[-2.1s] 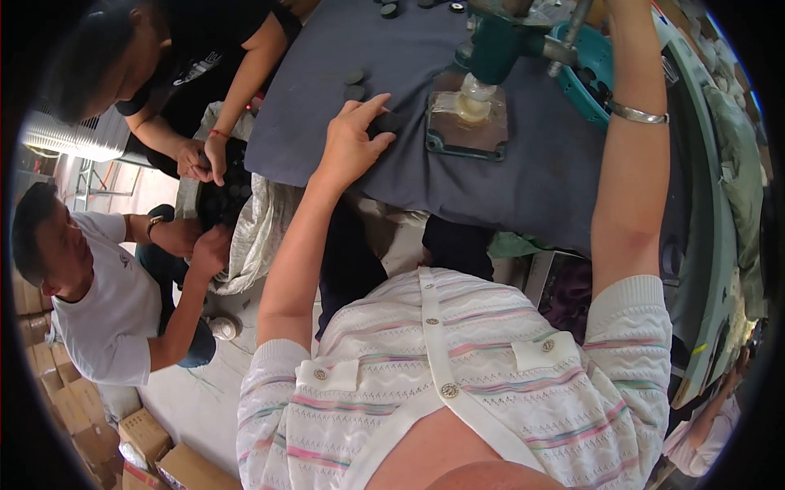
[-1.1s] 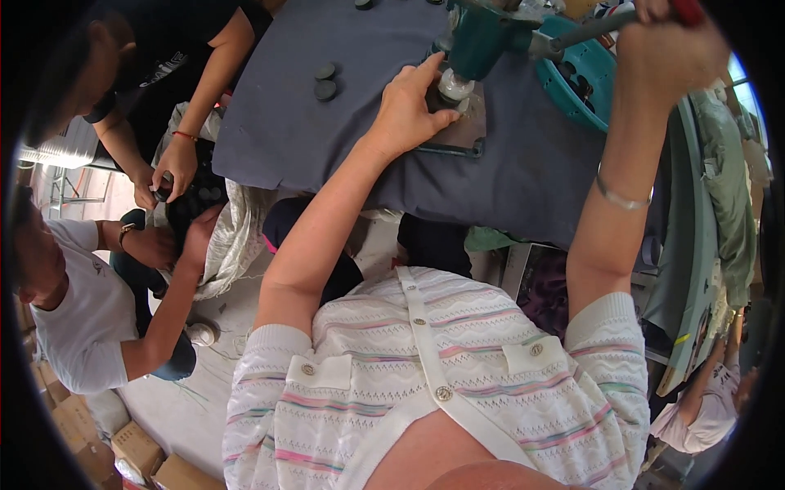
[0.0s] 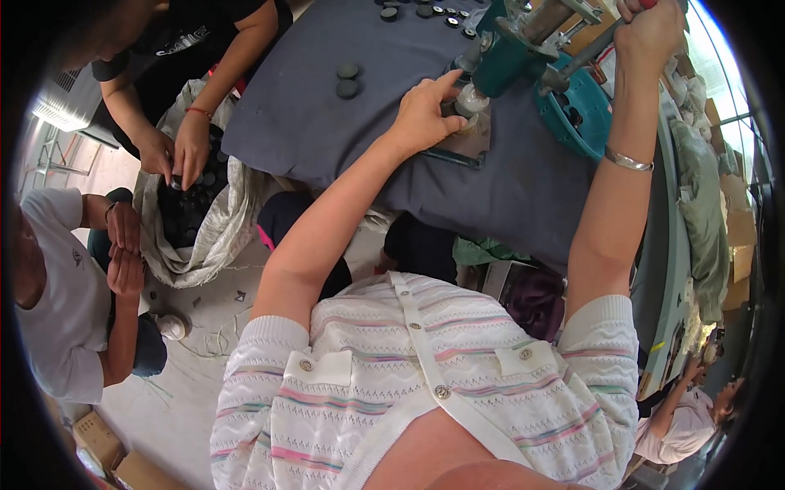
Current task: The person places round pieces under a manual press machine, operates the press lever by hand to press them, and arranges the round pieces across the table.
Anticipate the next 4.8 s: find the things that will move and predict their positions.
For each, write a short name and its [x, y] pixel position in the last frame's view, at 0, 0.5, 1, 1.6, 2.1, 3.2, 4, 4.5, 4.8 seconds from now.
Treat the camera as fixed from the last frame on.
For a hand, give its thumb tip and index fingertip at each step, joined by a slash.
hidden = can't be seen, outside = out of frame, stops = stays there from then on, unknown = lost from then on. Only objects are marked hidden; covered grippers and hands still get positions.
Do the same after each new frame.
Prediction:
metal press lever with red knob: [597, 44] [589, 47] [587, 44] [596, 40] [570, 127] [611, 38] [603, 39] [597, 32] [597, 32]
black round disc: [451, 108] [436, 104] [449, 107] [452, 109] [446, 109] hidden [397, 101] [267, 151] [194, 195]
left hand: [461, 124]/[458, 72] [444, 119]/[434, 62] [460, 122]/[453, 68] [464, 130]/[460, 71] [459, 129]/[449, 61] [473, 122]/[467, 75] [417, 114]/[403, 89] [326, 140]/[304, 115] [282, 163]/[257, 133]
right hand: outside outside outside outside [570, 228]/[571, 220] outside outside [323, 139]/[323, 89] [271, 166]/[262, 130]

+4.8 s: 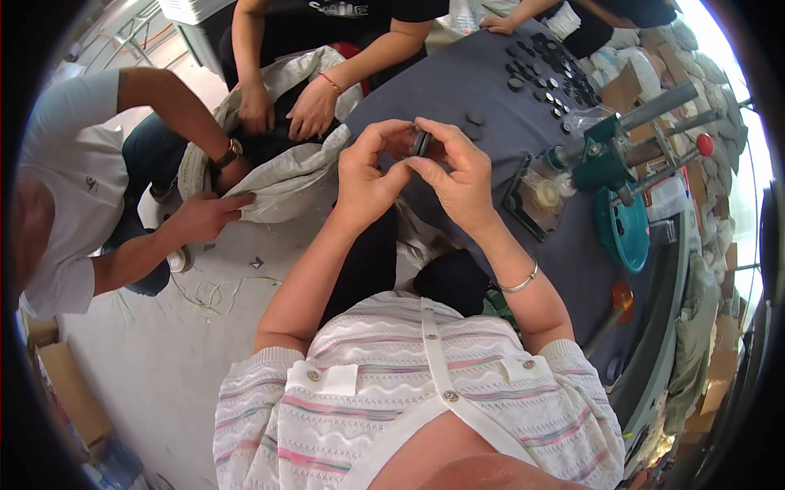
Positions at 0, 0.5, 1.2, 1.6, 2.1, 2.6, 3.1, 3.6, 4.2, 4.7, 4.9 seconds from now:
black round disc: [420, 142] [305, 130] [192, 182] [196, 178] [154, 147] [154, 147] [154, 147] [154, 147] [154, 147] [154, 147] hidden
left hand: [410, 162]/[408, 126] [346, 145]/[344, 125] [221, 165]/[236, 163] [219, 166]/[234, 160] [211, 170]/[225, 158] [256, 170]/[267, 166] [383, 197]/[375, 183] [397, 207]/[393, 195] [426, 236]/[418, 199] [435, 246]/[421, 189] [430, 228]/[416, 184]
right hand: [408, 159]/[418, 126] [353, 157]/[350, 126] [312, 204]/[309, 193] [317, 205]/[314, 194] [320, 202]/[317, 191] [321, 204]/[319, 194] [319, 206]/[313, 194] [339, 194]/[336, 181] [382, 195]/[381, 183] [421, 202]/[414, 194] [428, 211]/[423, 202]

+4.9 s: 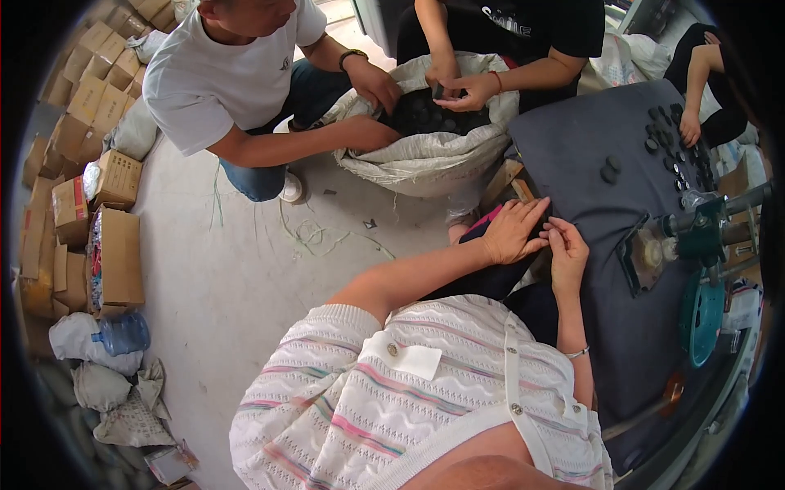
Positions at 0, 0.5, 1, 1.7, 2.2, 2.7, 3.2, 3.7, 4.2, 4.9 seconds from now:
black round disc: hidden hidden hidden hidden [557, 154] [557, 154] [557, 154] [552, 152] [548, 135] [509, 103]
left hand: [547, 246]/[547, 202] [544, 245]/[541, 229] [546, 241]/[540, 228] [544, 251]/[538, 237] [547, 250]/[543, 234] [543, 248]/[539, 232] [535, 234]/[541, 225] [550, 163]/[563, 136] [546, 137]/[550, 108] [498, 99]/[507, 96]
right hand: [551, 229]/[549, 219] [662, 330]/[691, 227] [720, 251]/[745, 154] unknown

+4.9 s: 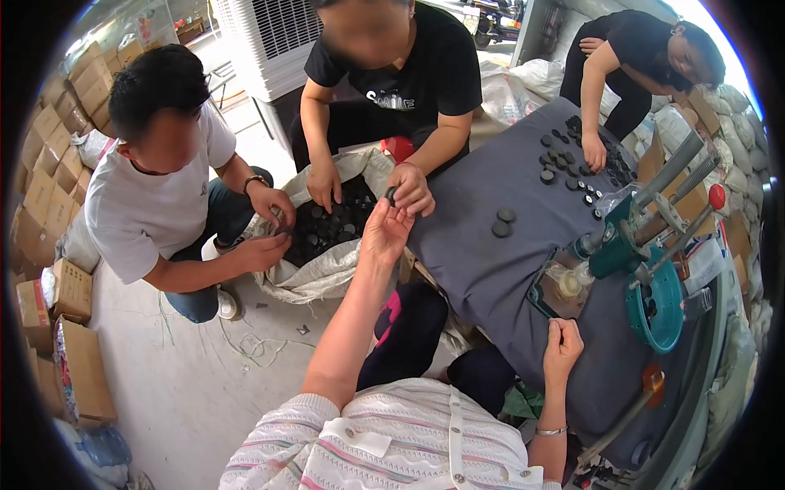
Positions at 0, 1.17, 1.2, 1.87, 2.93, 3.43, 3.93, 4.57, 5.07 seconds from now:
left hand: [379, 197]/[389, 188] [483, 253]/[482, 250] stops

